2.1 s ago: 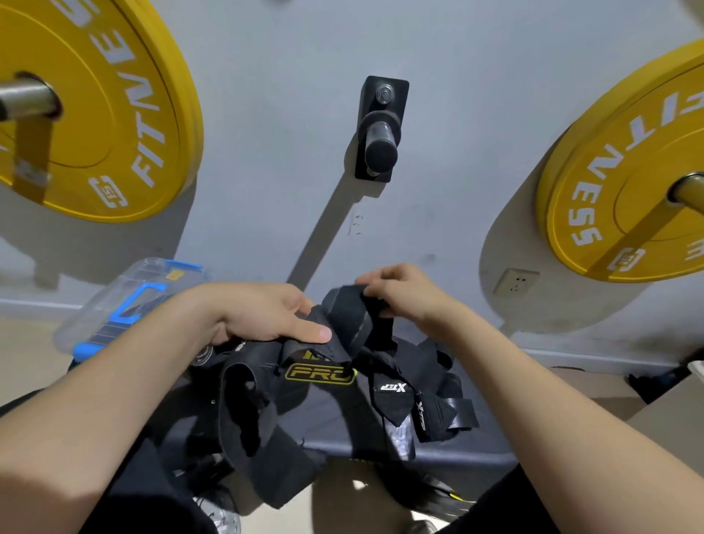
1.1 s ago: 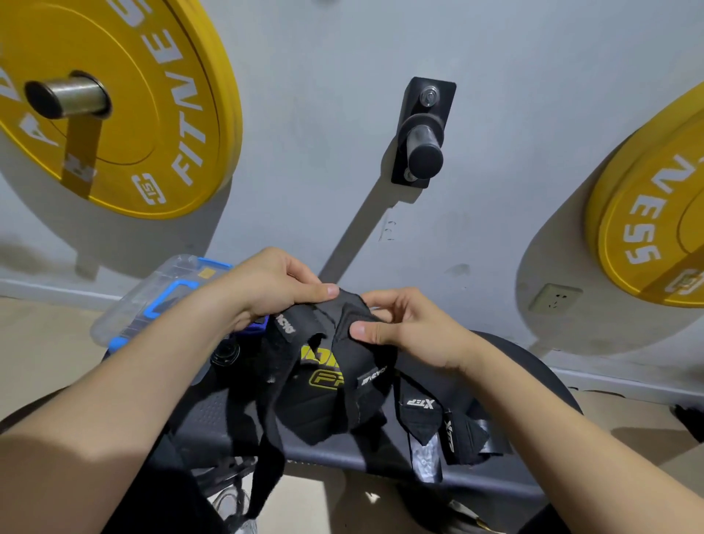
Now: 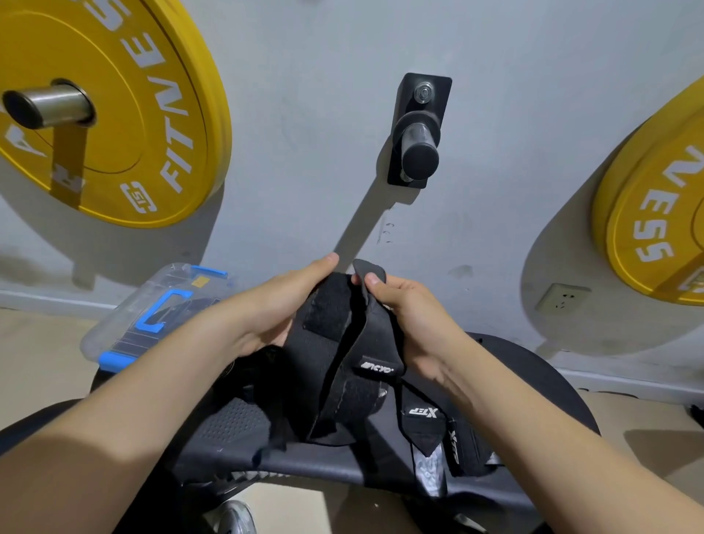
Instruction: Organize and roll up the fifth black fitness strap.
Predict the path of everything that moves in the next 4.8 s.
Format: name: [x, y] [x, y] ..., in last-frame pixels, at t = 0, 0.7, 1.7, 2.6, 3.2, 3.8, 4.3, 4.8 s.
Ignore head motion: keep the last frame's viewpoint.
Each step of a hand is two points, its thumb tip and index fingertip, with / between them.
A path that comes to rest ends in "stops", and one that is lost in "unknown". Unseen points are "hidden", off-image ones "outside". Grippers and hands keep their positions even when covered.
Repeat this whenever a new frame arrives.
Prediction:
long black INCYO fitness strap: [343, 352] [368, 336] [351, 309] [364, 317] [399, 286] [384, 336] [367, 442] [347, 497]
left hand: [341, 264]/[359, 296] [348, 287]/[350, 278] [349, 274]/[357, 254] [350, 259]/[367, 270] [356, 260]/[363, 256] [370, 286]/[378, 279] [308, 414]/[286, 422] [316, 402]/[368, 393]
right hand: [364, 280]/[344, 285] [382, 285]/[370, 304] [380, 288]/[379, 298] [363, 279]/[351, 297] [427, 247]/[435, 279] [393, 257]/[380, 272] [366, 312]/[360, 334] [365, 402]/[348, 420]

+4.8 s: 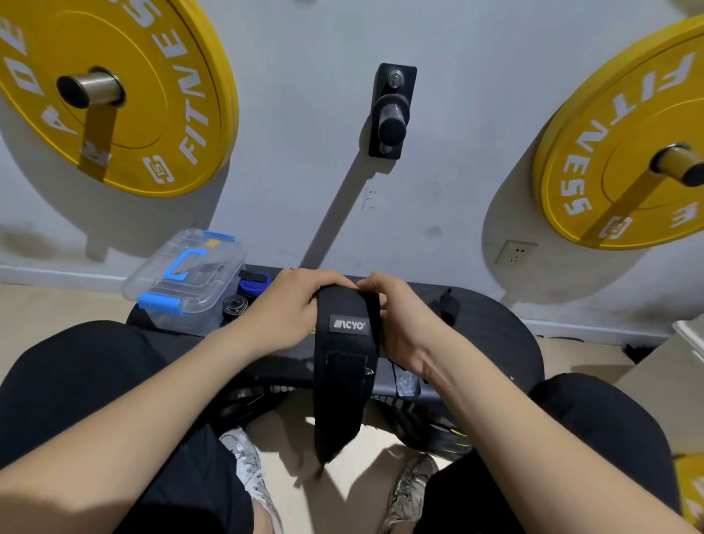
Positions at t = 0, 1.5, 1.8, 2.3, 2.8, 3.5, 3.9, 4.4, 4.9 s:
long black INCYO fitness strap: [345, 352] [350, 304] [346, 289] [350, 276] [344, 278] [347, 284] [350, 277] stops
left hand: [321, 298]/[357, 288] [341, 223]/[336, 228] [350, 209]/[342, 203] [347, 200]/[350, 197] [339, 206]/[339, 194] [346, 216]/[340, 211] [347, 209]/[347, 193] [349, 214]/[349, 200] [352, 218]/[344, 206]
right hand: [356, 289]/[344, 304] [359, 248]/[356, 213] [361, 225]/[361, 214] [366, 202]/[361, 197] [352, 203]/[352, 195] [354, 214]/[353, 209] [360, 211]/[355, 208] [359, 211]/[354, 208] [358, 208]/[354, 214]

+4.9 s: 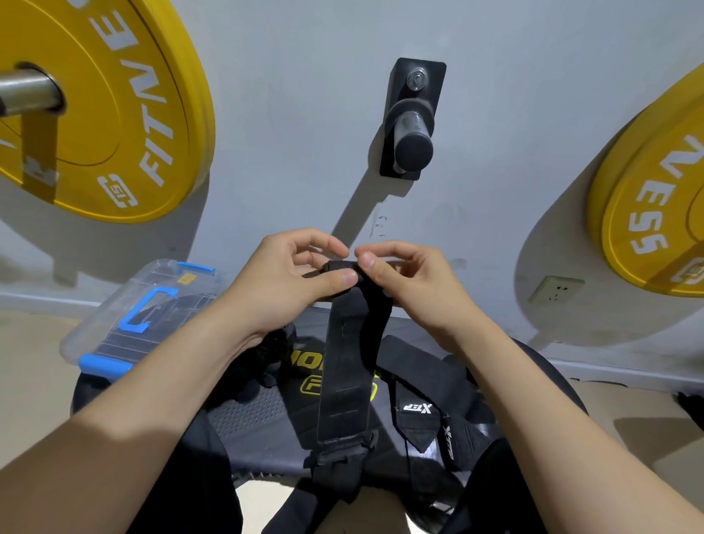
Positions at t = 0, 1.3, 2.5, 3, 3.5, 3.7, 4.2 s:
long black INCYO fitness strap: [349, 358] [344, 357] [344, 327] [329, 312] [328, 305] [330, 302] [340, 306]
left hand: [355, 277]/[345, 258] [342, 269]/[353, 265] [355, 265]/[355, 246] [328, 251]/[332, 243] [330, 250]/[332, 238] [331, 247]/[334, 235] [344, 262]/[340, 242]
right hand: [365, 260]/[358, 266] [360, 282]/[358, 259] [366, 255]/[361, 254] [342, 311]/[340, 288] [339, 286]/[350, 288] [341, 278]/[378, 291] [353, 273]/[356, 263]

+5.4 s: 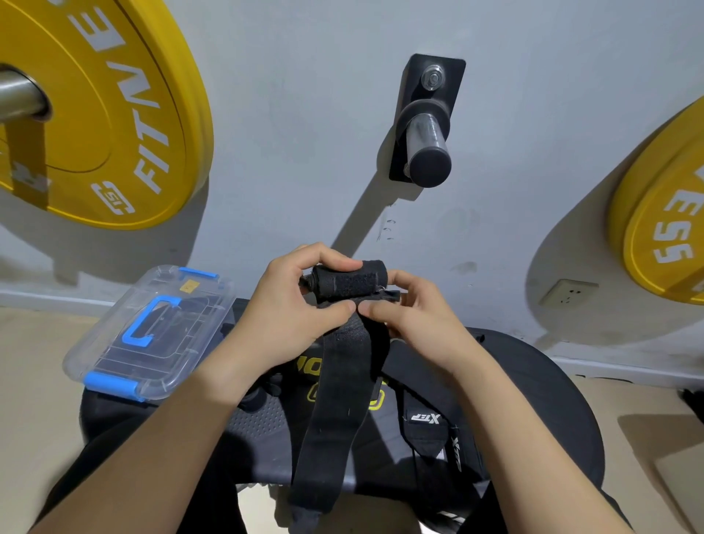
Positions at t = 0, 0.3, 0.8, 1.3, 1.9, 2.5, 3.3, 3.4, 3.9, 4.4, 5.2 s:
long black INCYO fitness strap: [350, 330] [353, 330] [352, 324] [348, 330] [345, 329] [351, 324] [352, 297] [356, 300] [378, 323] [369, 298] [360, 286]
left hand: [350, 303]/[354, 266] [356, 302]/[357, 265] [358, 296]/[352, 245] [354, 287]/[357, 265] [362, 298]/[359, 266] [366, 290]/[362, 264] [346, 280]/[334, 248] [343, 282]/[332, 252] [366, 308]/[355, 289] [341, 306]/[345, 294] [339, 283]/[336, 260]
right hand: [363, 305]/[360, 287] [368, 303]/[362, 298] [378, 280]/[362, 278] [365, 290]/[369, 265] [373, 284]/[370, 277] [375, 281]/[367, 286] [363, 304]/[366, 307] [374, 301]/[381, 286] [390, 290]/[385, 274] [423, 271]/[403, 257] [373, 280]/[371, 269]

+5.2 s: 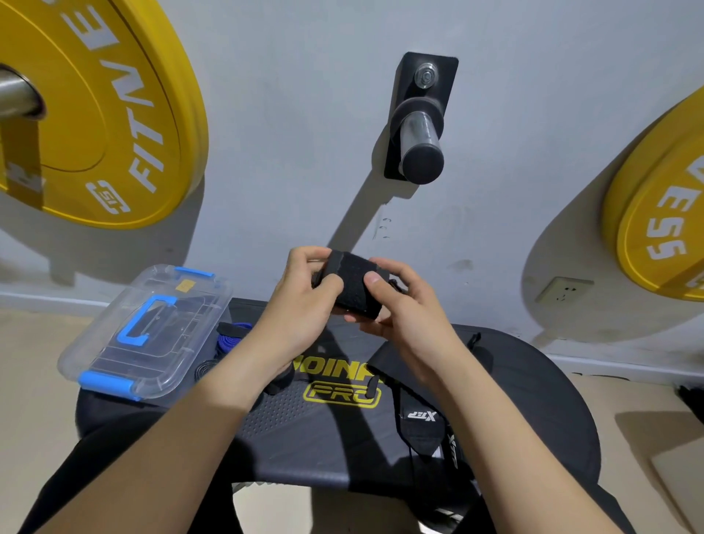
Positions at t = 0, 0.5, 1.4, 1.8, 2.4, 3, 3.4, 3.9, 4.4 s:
long black INCYO fitness strap: [354, 283] [357, 280] [366, 287] [370, 294] [354, 277] [362, 289] [370, 298] [346, 306] [324, 328]
left hand: [334, 280]/[330, 257] [375, 306]/[350, 242] [383, 321]/[365, 253] [381, 299]/[377, 253] [341, 279]/[360, 254] [371, 301]/[366, 257] [355, 266]/[363, 273] [365, 312]/[354, 289] [307, 310]/[305, 320]
right hand: [367, 277]/[366, 266] [380, 269]/[380, 271] [355, 292]/[370, 281] [372, 280]/[365, 266] [395, 292]/[364, 273] [373, 279]/[368, 288] [354, 306]/[365, 275] [340, 333]/[356, 287] [319, 355]/[338, 312]

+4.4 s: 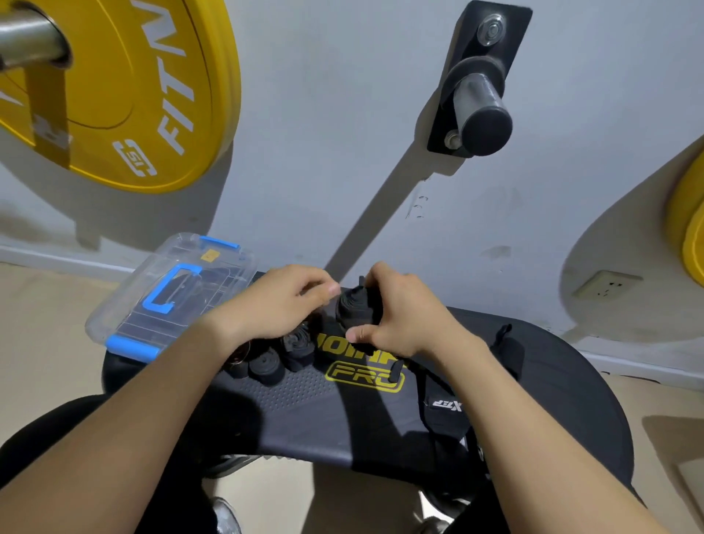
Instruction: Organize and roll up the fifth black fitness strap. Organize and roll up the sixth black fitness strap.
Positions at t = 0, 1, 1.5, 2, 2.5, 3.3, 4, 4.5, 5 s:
long black INCYO fitness strap: [356, 308] [332, 332] [338, 332] [338, 332] [338, 332] hidden hidden hidden hidden
black XTEP wrist strap: [477, 449] [477, 449] [477, 449] [494, 444] [506, 394] [487, 333] [447, 390] [441, 382] [437, 410]
left hand: [340, 289]/[336, 299] [295, 365]/[293, 348] [344, 362]/[342, 355] [446, 409]/[440, 403] [458, 445]/[469, 378] [484, 309]/[495, 322] [456, 301]/[446, 304] [444, 328]/[439, 303] [465, 355]/[445, 377]
right hand: [349, 336]/[371, 293] [327, 340]/[335, 318] [434, 326]/[422, 329] [487, 473]/[497, 412] [496, 399]/[504, 393] [476, 342]/[494, 350] [434, 378]/[485, 303] [461, 361]/[489, 309] [487, 323]/[471, 315]

